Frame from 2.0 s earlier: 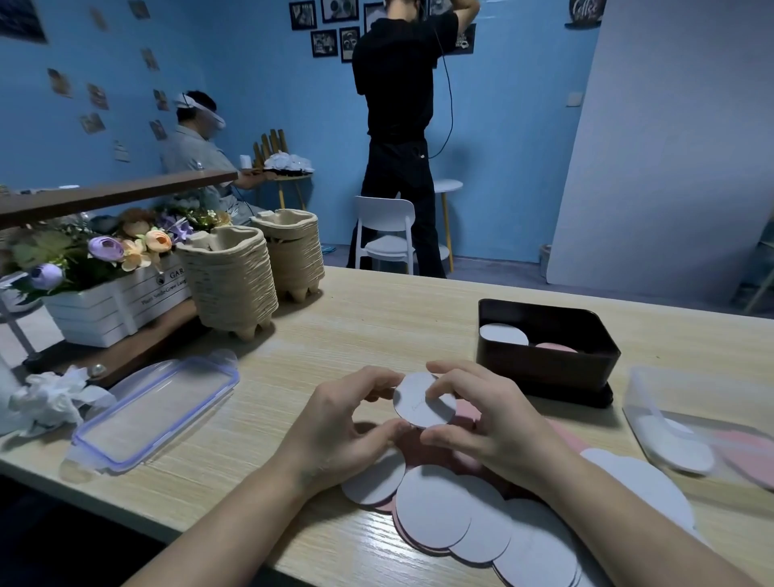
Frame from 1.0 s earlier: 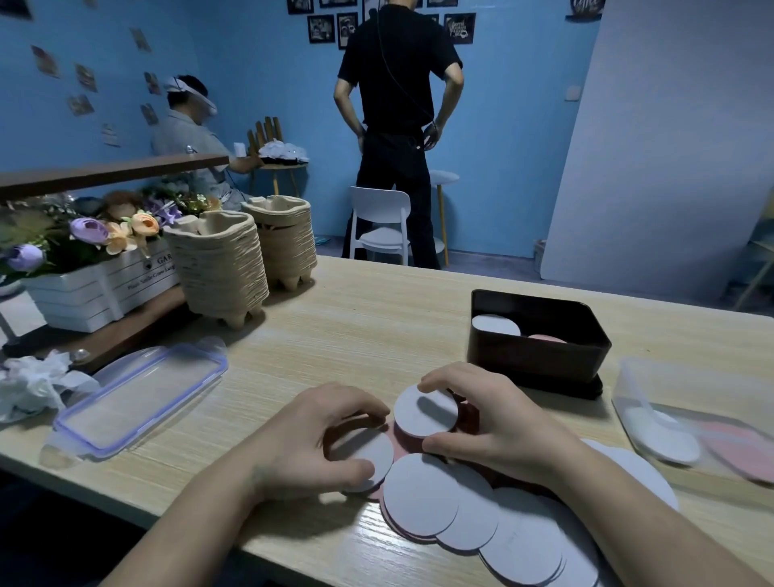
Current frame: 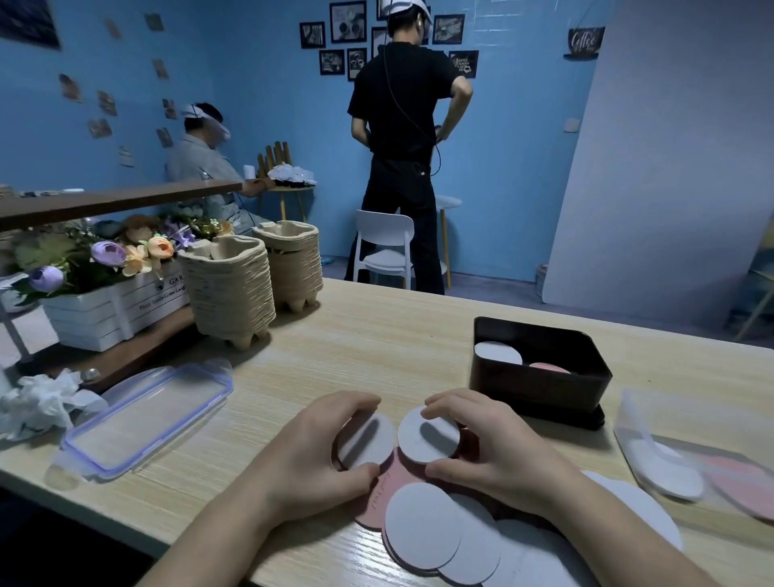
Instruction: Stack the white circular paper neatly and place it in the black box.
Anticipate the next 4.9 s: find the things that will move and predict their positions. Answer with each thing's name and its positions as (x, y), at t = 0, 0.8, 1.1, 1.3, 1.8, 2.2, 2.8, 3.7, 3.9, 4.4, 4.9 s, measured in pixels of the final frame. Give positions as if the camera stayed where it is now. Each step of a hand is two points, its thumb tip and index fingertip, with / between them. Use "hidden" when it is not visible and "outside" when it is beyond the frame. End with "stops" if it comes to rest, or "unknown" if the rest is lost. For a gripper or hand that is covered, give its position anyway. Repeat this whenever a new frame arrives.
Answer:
stack of white paper circles: (428, 436) (435, 416) (421, 415) (416, 421) (415, 423) (418, 430) (472, 463) (504, 500) (504, 501) (514, 495) (505, 485)
white paper circle: (365, 441) (404, 418) hidden hidden hidden hidden hidden hidden hidden hidden hidden
white paper circle: (423, 524) (423, 524) (423, 524) (423, 524) (423, 524) (423, 524) (423, 524) (420, 499) (425, 485) (483, 485) hidden
left hand: (372, 467)/(380, 397) (400, 451)/(394, 386) (400, 444)/(391, 391) (405, 452)/(395, 397) (405, 452)/(395, 397) (409, 459)/(401, 404) (411, 479)/(415, 450) (424, 541)/(431, 457) (435, 529)/(433, 445) (495, 524)/(498, 441) (465, 503)/(478, 449)
right hand: (427, 468)/(421, 417) (423, 447)/(435, 430) (421, 448)/(428, 414) (414, 459)/(420, 417) (415, 462)/(424, 427) (417, 467)/(428, 435) (467, 496)/(486, 469) (494, 540)/(512, 504) (495, 541)/(510, 500) (490, 530)/(505, 495) (497, 527)/(515, 486)

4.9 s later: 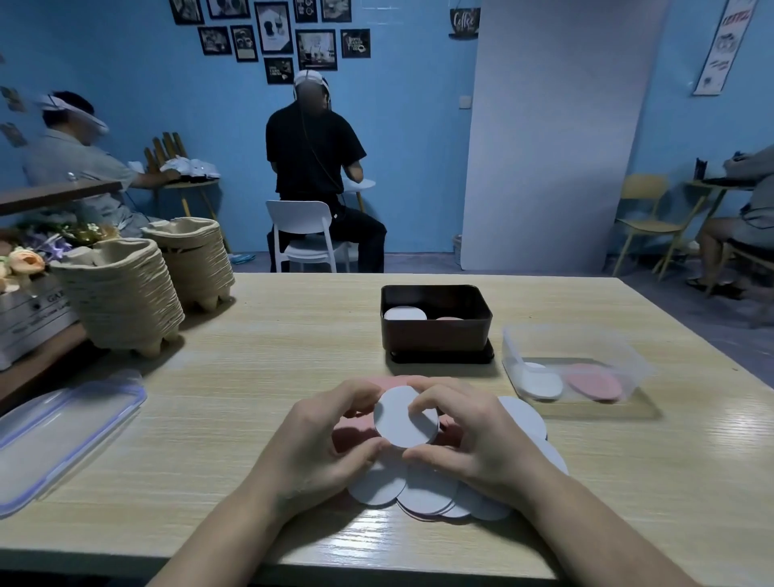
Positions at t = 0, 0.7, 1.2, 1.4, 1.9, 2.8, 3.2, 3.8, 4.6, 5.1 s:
stack of white paper circles: (405, 416) (404, 417) (403, 420) (402, 417) (430, 313) (402, 313) stops
white paper circle: (377, 477) (377, 477) (377, 477) (377, 477) (377, 477) (377, 477) (377, 477) (377, 477) (373, 453) (391, 409)
stack of white paper circles: hidden hidden hidden hidden (427, 477) (427, 477) (427, 477) (427, 477) (427, 465) (433, 421)
left hand: (379, 441)/(384, 394) (388, 440)/(394, 395) (390, 448)/(393, 396) (393, 444)/(396, 389) (372, 337)/(378, 320) (379, 351)/(387, 330) (376, 349)/(382, 329) (382, 439)/(381, 427) (387, 486)/(392, 420) (404, 429)/(404, 384)
right hand: (404, 452)/(417, 417) (404, 450)/(417, 423) (400, 453)/(420, 429) (402, 452)/(414, 421) (431, 331)/(445, 317) (408, 319)/(408, 317) (419, 309)/(416, 298) (436, 417)/(438, 413) (432, 491)/(419, 452) (445, 442)/(432, 406)

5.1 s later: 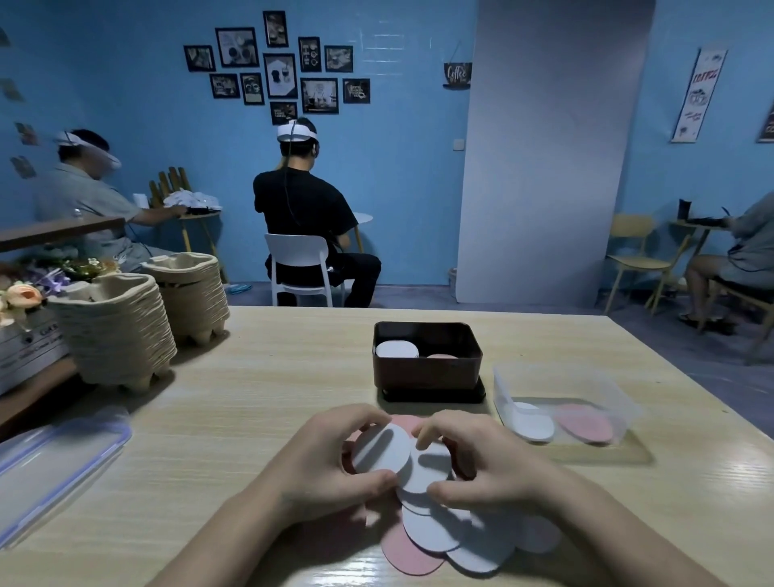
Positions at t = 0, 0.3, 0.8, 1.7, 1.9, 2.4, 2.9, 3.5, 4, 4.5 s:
white paper circle: (381, 450) (400, 435) hidden hidden hidden hidden hidden hidden hidden hidden
stack of white paper circles: (423, 465) (420, 434) (417, 430) (420, 434) (446, 436) (466, 448) (473, 453) (458, 448) (461, 452) (462, 457)
white paper circle: (421, 497) (421, 497) (421, 497) (421, 497) (421, 497) (425, 483) (439, 447) hidden hidden hidden
left hand: (393, 473)/(394, 425) (416, 467)/(407, 408) (409, 461)/(404, 412) (415, 467)/(413, 408) (416, 486)/(421, 414) (418, 514)/(412, 459) (438, 473)/(441, 419) (440, 474)/(439, 422) (448, 480)/(452, 424) (456, 486)/(452, 426)
right hand: (434, 487)/(422, 449) (412, 463)/(415, 414) (422, 454)/(432, 431) (423, 461)/(429, 436) (447, 467)/(452, 431) (469, 484)/(476, 453) (466, 485)/(471, 444) (467, 481)/(472, 453) (466, 484)/(474, 454) (464, 487)/(474, 458)

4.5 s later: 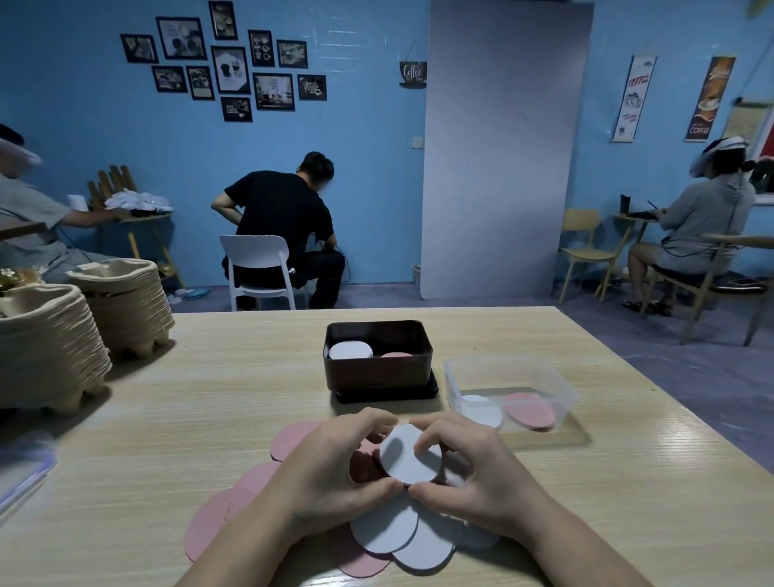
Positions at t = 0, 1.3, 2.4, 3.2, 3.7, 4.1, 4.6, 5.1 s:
stack of white paper circles: (410, 454) (419, 441) (422, 441) (412, 444) (412, 446) (464, 457) (462, 470) (467, 469)
white paper circle: (385, 522) (378, 476) (385, 442) hidden hidden hidden hidden hidden
white paper circle: (427, 540) (427, 540) (427, 540) (427, 540) (427, 540) (420, 536) (439, 526) (451, 478)
left hand: (403, 484)/(400, 424) (377, 497)/(374, 436) (384, 473)/(386, 413) (393, 472)/(396, 422) (402, 477)/(397, 424) (409, 526)/(412, 446) (417, 546)/(415, 452) (432, 511)/(427, 438)
right hand: (412, 484)/(421, 454) (419, 474)/(432, 449) (414, 476)/(422, 441) (412, 479)/(426, 450) (409, 479)/(427, 451) (464, 494)/(482, 469) (462, 506)/(478, 479) (459, 508)/(467, 463)

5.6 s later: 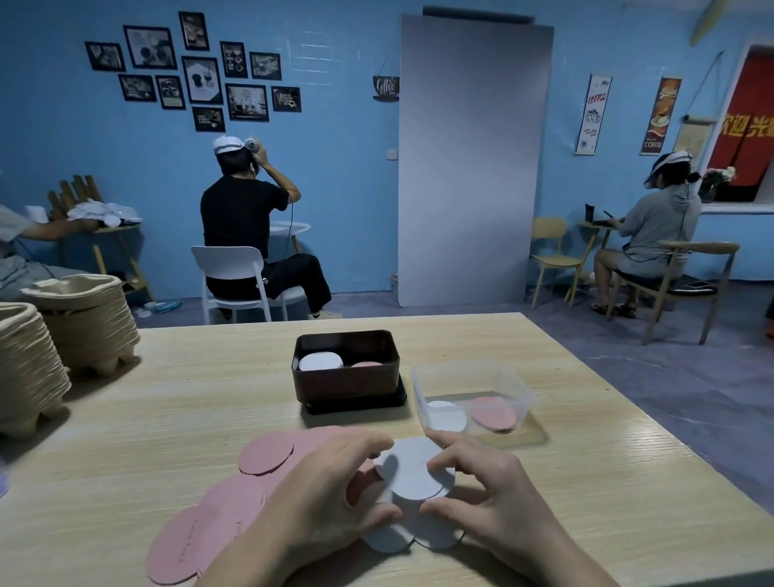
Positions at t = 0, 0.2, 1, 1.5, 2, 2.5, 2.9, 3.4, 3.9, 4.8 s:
stack of white paper circles: (417, 468) (417, 472) (404, 463) (354, 365) (323, 351) (317, 357) stops
stack of white paper circles: (388, 528) (388, 528) (388, 528) (388, 528) (388, 528) (388, 528) (388, 528) (387, 511) (389, 504) (406, 474)
left hand: (396, 513)/(393, 443) (389, 498)/(388, 449) (386, 491)/(387, 439) (308, 391)/(308, 366) (302, 405)/(306, 358) (300, 407)/(305, 357) (309, 396)/(313, 371) (394, 531)/(397, 463) (387, 531)/(392, 464) (401, 502)/(413, 447)
right hand: (426, 505)/(438, 480) (425, 512)/(444, 485) (402, 499)/(421, 468) (355, 389)/(372, 370) (316, 358)/(332, 344) (309, 369)/(323, 353) (352, 365)/(356, 365) (422, 472)/(427, 476) (421, 481)/(429, 482) (412, 502)/(415, 475)

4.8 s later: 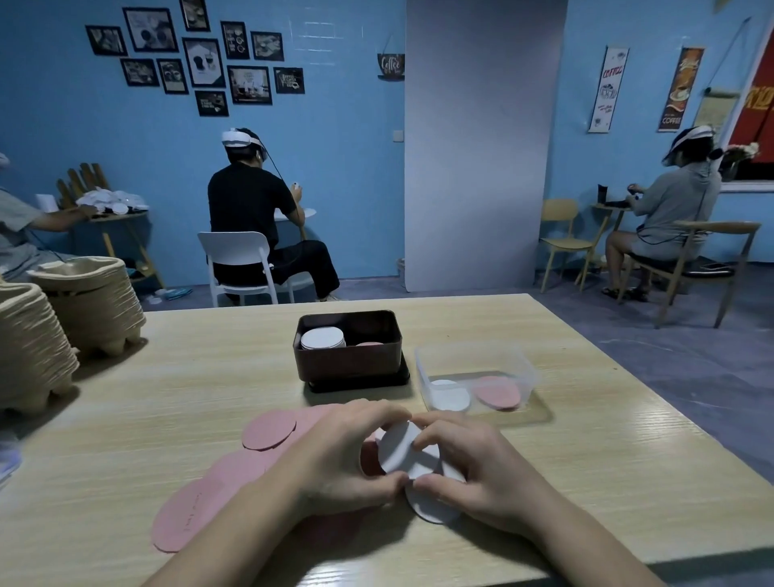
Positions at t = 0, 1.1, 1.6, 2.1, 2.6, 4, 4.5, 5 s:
stack of white paper circles: (409, 450) (452, 439) (454, 433) (459, 432) (446, 446) (452, 437) stops
white paper circle: (435, 499) (435, 499) (435, 489) (419, 476) (417, 452) hidden hidden hidden
left hand: (402, 476)/(414, 422) (428, 522)/(421, 455) (430, 516)/(417, 456) (425, 507)/(411, 448) (426, 479)/(410, 428) (421, 458)/(418, 428) (419, 470)/(401, 443) (405, 469)/(399, 429)
right hand: (413, 477)/(416, 450) (451, 467)/(454, 437) (453, 458)/(459, 431) (458, 455)/(462, 428) (449, 477)/(438, 426) (449, 463)/(454, 429) (447, 468)/(452, 430) (449, 465)/(454, 424)

